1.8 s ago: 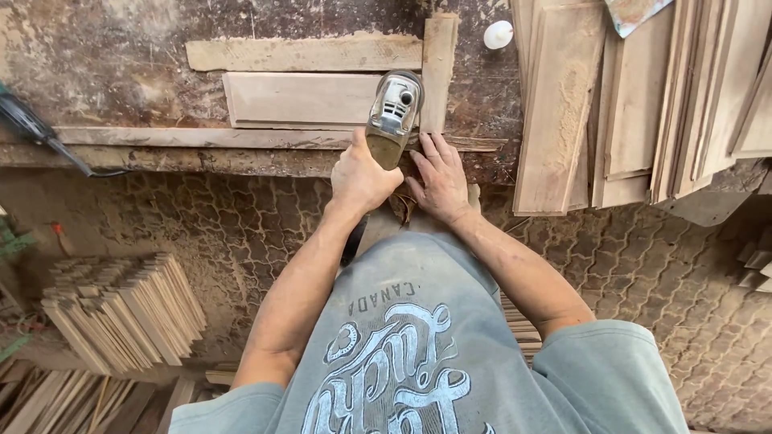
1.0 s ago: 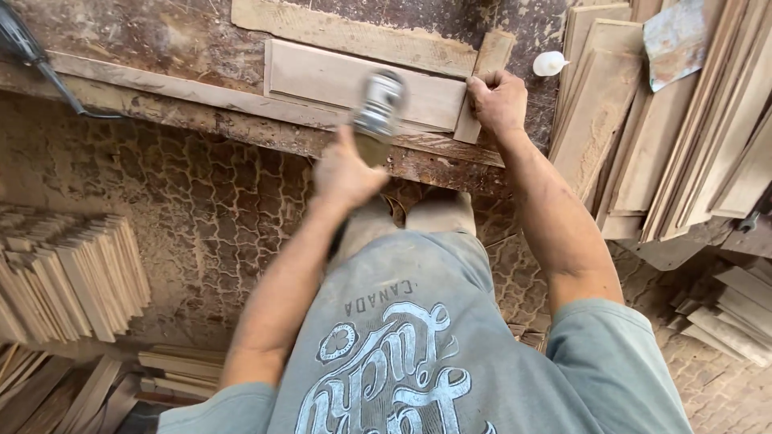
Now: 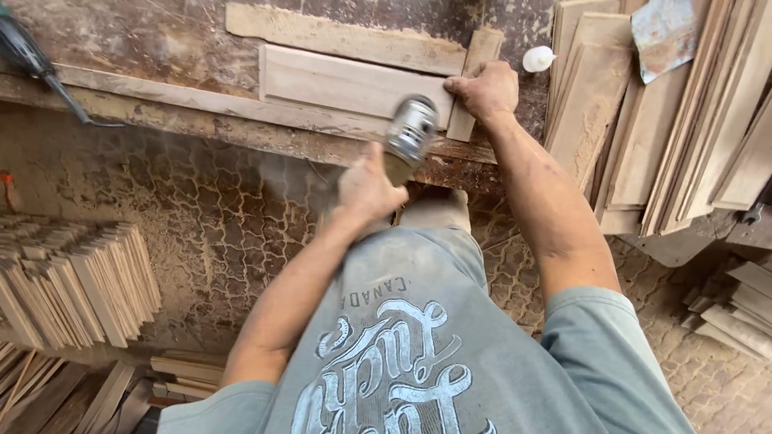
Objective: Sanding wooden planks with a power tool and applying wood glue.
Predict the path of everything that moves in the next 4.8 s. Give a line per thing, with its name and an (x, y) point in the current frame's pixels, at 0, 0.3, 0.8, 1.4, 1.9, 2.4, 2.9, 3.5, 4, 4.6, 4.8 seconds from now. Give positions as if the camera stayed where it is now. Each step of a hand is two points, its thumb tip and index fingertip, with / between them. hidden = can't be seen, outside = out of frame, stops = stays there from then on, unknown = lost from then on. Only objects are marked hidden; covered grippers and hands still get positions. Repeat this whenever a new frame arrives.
olive and silver angle grinder: (408, 142) (367, 131) (295, 121) (308, 127) (390, 153) (192, 174) (250, 267) (248, 235) (249, 217) (262, 235) (250, 249)
pale beveled wooden plank: (356, 88) (356, 88) (356, 88) (356, 88) (356, 88) (344, 88) outside (103, 16) stops
pinkish-brown beveled wooden plank: (583, 127) (583, 127) (583, 127) (583, 127) (583, 127) (583, 127) (583, 127) (583, 127) (581, 142) (361, 111) (344, 101)
left hand: (394, 190)/(374, 148) (363, 183)/(336, 139) (307, 168)/(258, 129) (318, 175)/(282, 140) (377, 191)/(359, 157) (220, 200)/(195, 188) (268, 262)/(269, 267) (263, 249)/(258, 254) (270, 222)/(253, 226) (286, 244)/(265, 245) (273, 257)/(257, 256)
right hand: (449, 80)/(466, 88) (451, 82)/(468, 89) (450, 80)/(469, 89) (455, 81)/(470, 89) (444, 88)/(462, 83) (386, 95)/(415, 68) (194, 17)/(219, 20) (363, 148)/(366, 139) (534, 196)/(597, 169) (406, 163)/(394, 105) (385, 147)/(371, 95)

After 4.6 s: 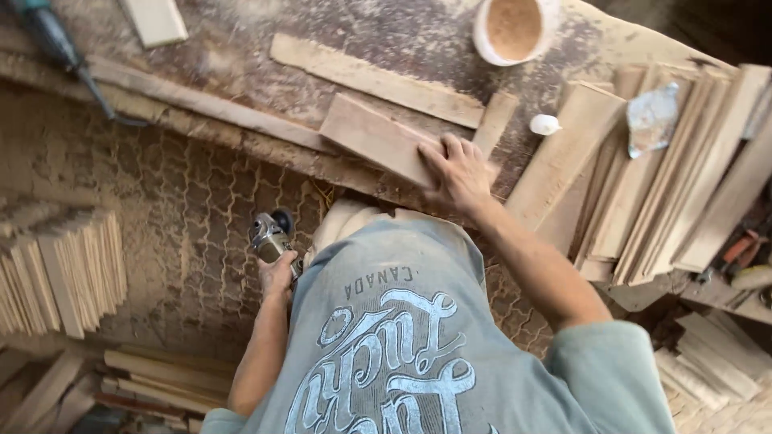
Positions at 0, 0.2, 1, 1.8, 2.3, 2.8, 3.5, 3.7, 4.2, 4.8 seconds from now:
olive and silver angle grinder: (270, 242) (259, 254) (291, 135) (314, 137) (446, 174) (312, 138) (246, 169) (90, 157) (49, 46) (202, 61)
pinkish-brown beveled wooden plank: (392, 145) (375, 131) (385, 127) stops
left hand: (293, 254)/(271, 251) (282, 266)/(265, 262) (304, 174)/(263, 147) (327, 174)/(295, 148) (431, 213)/(413, 173) (326, 178)/(283, 147) (276, 204)/(246, 171) (147, 180)/(94, 147) (75, 87)/(103, 55) (218, 93)/(182, 62)
right hand: (426, 195)/(424, 144) (405, 177)/(400, 130) (402, 211)/(411, 182) (449, 219)/(458, 195) (453, 216)/(461, 196) (467, 171)/(475, 172) (281, 239)/(273, 203) (208, 261)/(201, 215) (216, 203)/(213, 157) (484, 180)/(516, 175)

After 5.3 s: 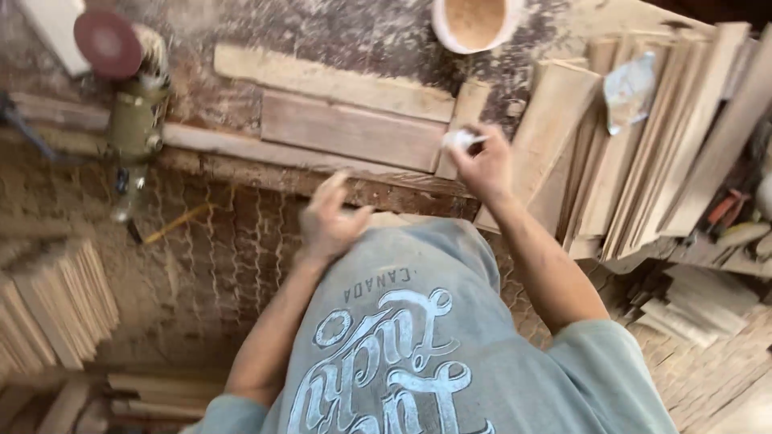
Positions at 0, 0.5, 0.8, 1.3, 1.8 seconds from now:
small white glue bottle: (458, 142) (313, 131) (305, 115) (304, 114) (284, 105)
left hand: (366, 206)/(348, 180) (311, 130)/(312, 135) (302, 113)/(301, 123) (301, 113)/(301, 120) (289, 105)/(282, 115)
right hand: (452, 146)/(466, 129) (383, 160)/(389, 140) (387, 148)/(395, 144) (484, 43)/(485, 40) (484, 22)/(482, 28)

